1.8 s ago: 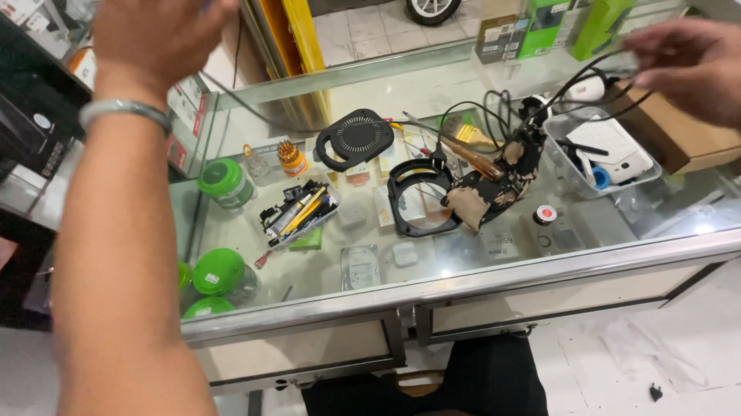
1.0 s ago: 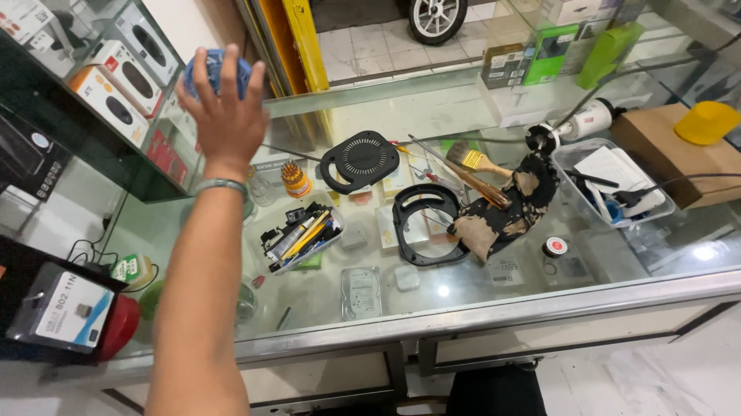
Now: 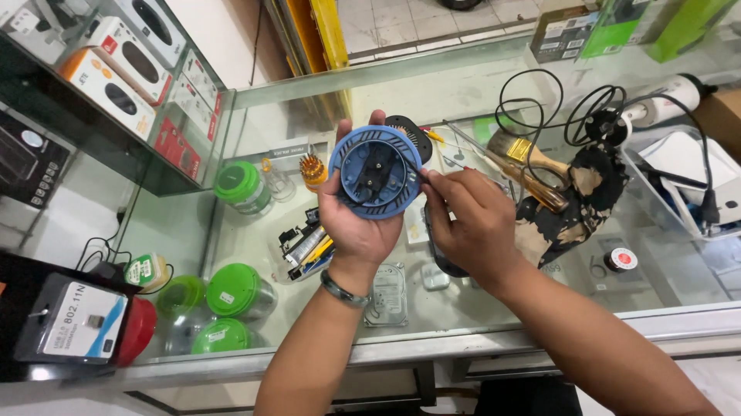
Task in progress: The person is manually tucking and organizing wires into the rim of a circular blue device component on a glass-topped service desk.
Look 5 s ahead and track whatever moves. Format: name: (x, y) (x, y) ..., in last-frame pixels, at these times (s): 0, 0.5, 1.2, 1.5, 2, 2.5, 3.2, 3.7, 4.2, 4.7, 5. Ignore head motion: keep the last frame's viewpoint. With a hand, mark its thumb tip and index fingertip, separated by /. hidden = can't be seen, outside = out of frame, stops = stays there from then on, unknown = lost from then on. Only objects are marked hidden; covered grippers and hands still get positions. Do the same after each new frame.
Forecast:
blue round cable reel: (375, 172) (380, 182) (385, 184) (379, 183) (382, 186) (398, 179) (391, 176) (397, 179) (404, 180) (418, 176) (416, 188)
left hand: (335, 170)/(341, 122) (336, 186)/(362, 126) (368, 180)/(364, 143) (372, 194)/(350, 143) (356, 210)/(356, 157) (376, 219)/(367, 155) (399, 203)/(355, 125) (423, 226)/(371, 134) (450, 222)/(383, 145) (458, 244)/(422, 140) (437, 236)/(408, 158)
right hand: (424, 182)/(424, 176) (424, 203)/(421, 200) (420, 211)/(421, 205) (425, 218)/(413, 202) (416, 217)/(412, 202) (438, 200)/(434, 193) (446, 201)/(431, 188) (444, 203)/(438, 201) (434, 199)/(426, 190) (444, 177)/(429, 192) (436, 188)/(428, 189)

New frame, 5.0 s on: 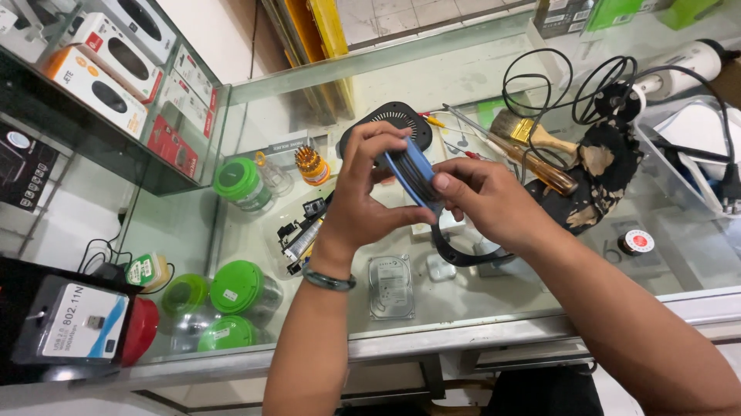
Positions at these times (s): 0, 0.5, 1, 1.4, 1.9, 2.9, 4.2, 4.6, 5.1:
blue round cable reel: (413, 177) (411, 179) (411, 170) (392, 163) (392, 167) (420, 167) (428, 169) (414, 170) (406, 171)
left hand: (435, 226)/(403, 144) (441, 220)/(396, 166) (447, 219)/(384, 117) (430, 210)/(359, 114) (422, 221)/(363, 118) (441, 183)/(426, 152) (425, 195)/(425, 130) (433, 193)/(409, 148) (405, 171)/(412, 132)
right hand: (435, 176)/(427, 178) (431, 182)/(428, 170) (435, 179)/(428, 160) (453, 170)/(438, 161) (448, 181)/(442, 179) (434, 191)/(434, 168) (427, 199)/(453, 137) (428, 188)/(447, 139) (429, 186)/(433, 145)

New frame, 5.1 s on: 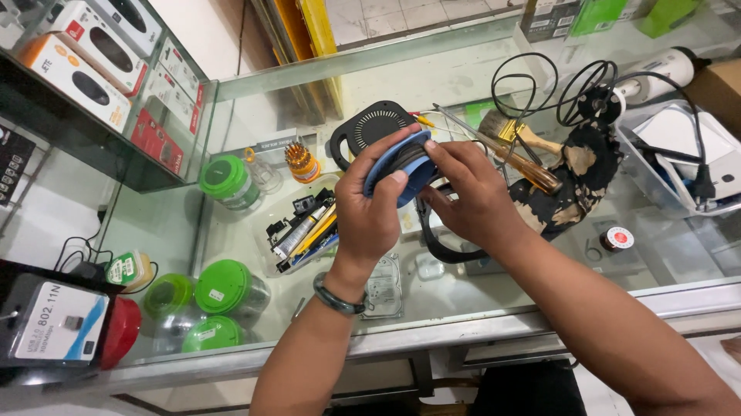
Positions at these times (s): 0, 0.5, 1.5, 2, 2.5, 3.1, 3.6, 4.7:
blue round cable reel: (401, 168) (398, 167) (391, 176) (381, 162) (379, 174) (393, 175) (404, 180) (389, 161)
left hand: (400, 167)/(407, 128) (399, 161)/(403, 124) (353, 178)/(367, 134) (331, 153)/(351, 122) (339, 182)/(349, 127) (434, 252)/(370, 135) (450, 253)/(401, 150) (364, 146)/(367, 117)
right hand: (422, 184)/(428, 142) (418, 184)/(423, 141) (445, 168)/(442, 170) (441, 167)/(430, 153) (424, 195)/(426, 152) (424, 195)/(429, 161) (426, 198)/(429, 171) (414, 196)/(411, 170)

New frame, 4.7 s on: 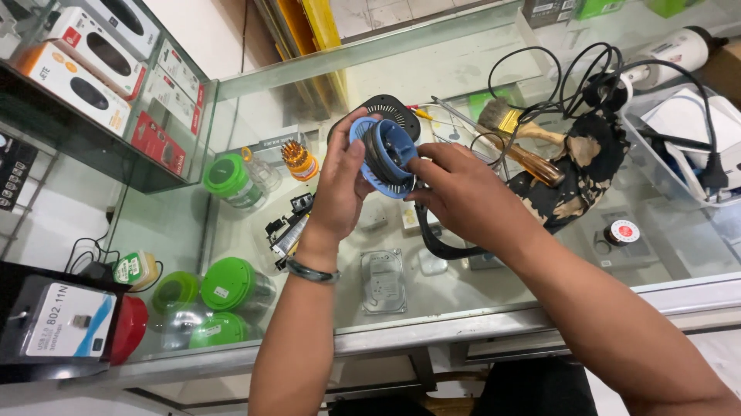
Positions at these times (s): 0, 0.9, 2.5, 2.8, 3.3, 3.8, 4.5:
blue round cable reel: (383, 156) (334, 145) (275, 153) (323, 161) (362, 169) (361, 174) (353, 170)
black power cord with plug: (556, 95) (562, 102) hidden (589, 112) (592, 109) (604, 113) (599, 112)
left hand: (357, 142)/(362, 112) (300, 141)/(309, 90) (236, 169)/(231, 112) (293, 177)/(296, 115) (337, 185)/(346, 114) (306, 167)/(340, 128) (304, 193)/(322, 131)
right hand: (409, 192)/(405, 165) (418, 163)/(412, 142) unknown

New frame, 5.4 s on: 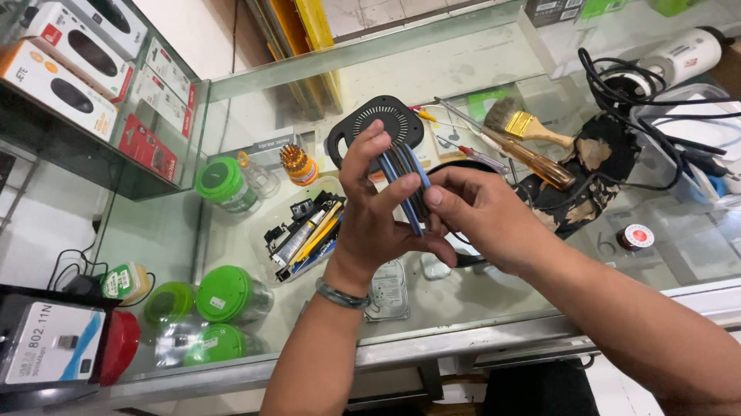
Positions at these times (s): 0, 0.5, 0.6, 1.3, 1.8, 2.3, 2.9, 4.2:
blue round cable reel: (403, 186) (386, 235) (384, 233) (390, 201) (375, 174) (377, 183) (400, 189) (377, 225)
left hand: (457, 268)/(413, 177) (335, 246)/(384, 204) (347, 255)/(382, 208) (357, 229)/(364, 139) (372, 214)/(342, 124) (369, 246)/(332, 141) (453, 247)/(381, 180) (310, 248)/(364, 202)
right hand: (435, 194)/(416, 194) (409, 241)/(396, 220) (408, 241)/(394, 221) (410, 239)/(406, 176) (415, 201)/(420, 176) (428, 198)/(419, 190) (419, 215)/(422, 177) (407, 245)/(389, 205)

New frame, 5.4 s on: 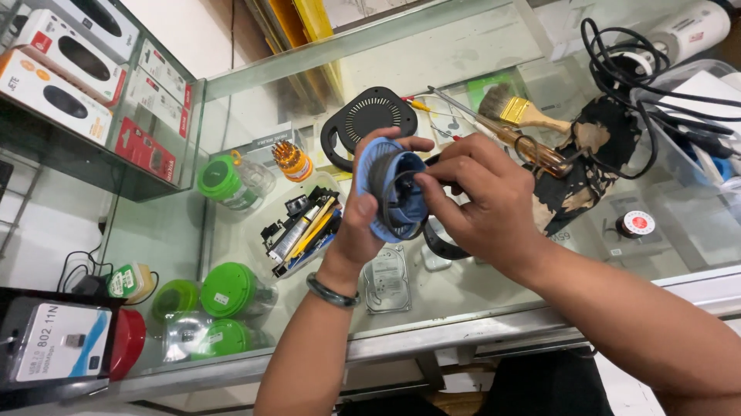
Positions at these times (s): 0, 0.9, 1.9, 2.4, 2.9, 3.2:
blue round cable reel: (390, 190) (401, 186) (379, 174) (362, 171) (394, 188) (380, 181)
left hand: (363, 199)/(393, 130) (375, 193)/(415, 129) (329, 146)/(383, 138) (312, 143)/(370, 123) (365, 162)/(407, 132) (354, 161)/(385, 121)
right hand: (419, 170)/(427, 175) (434, 151)/(441, 144) (441, 166)/(443, 170) (456, 179)/(402, 151) (474, 127)/(462, 127) (467, 155)/(435, 129)

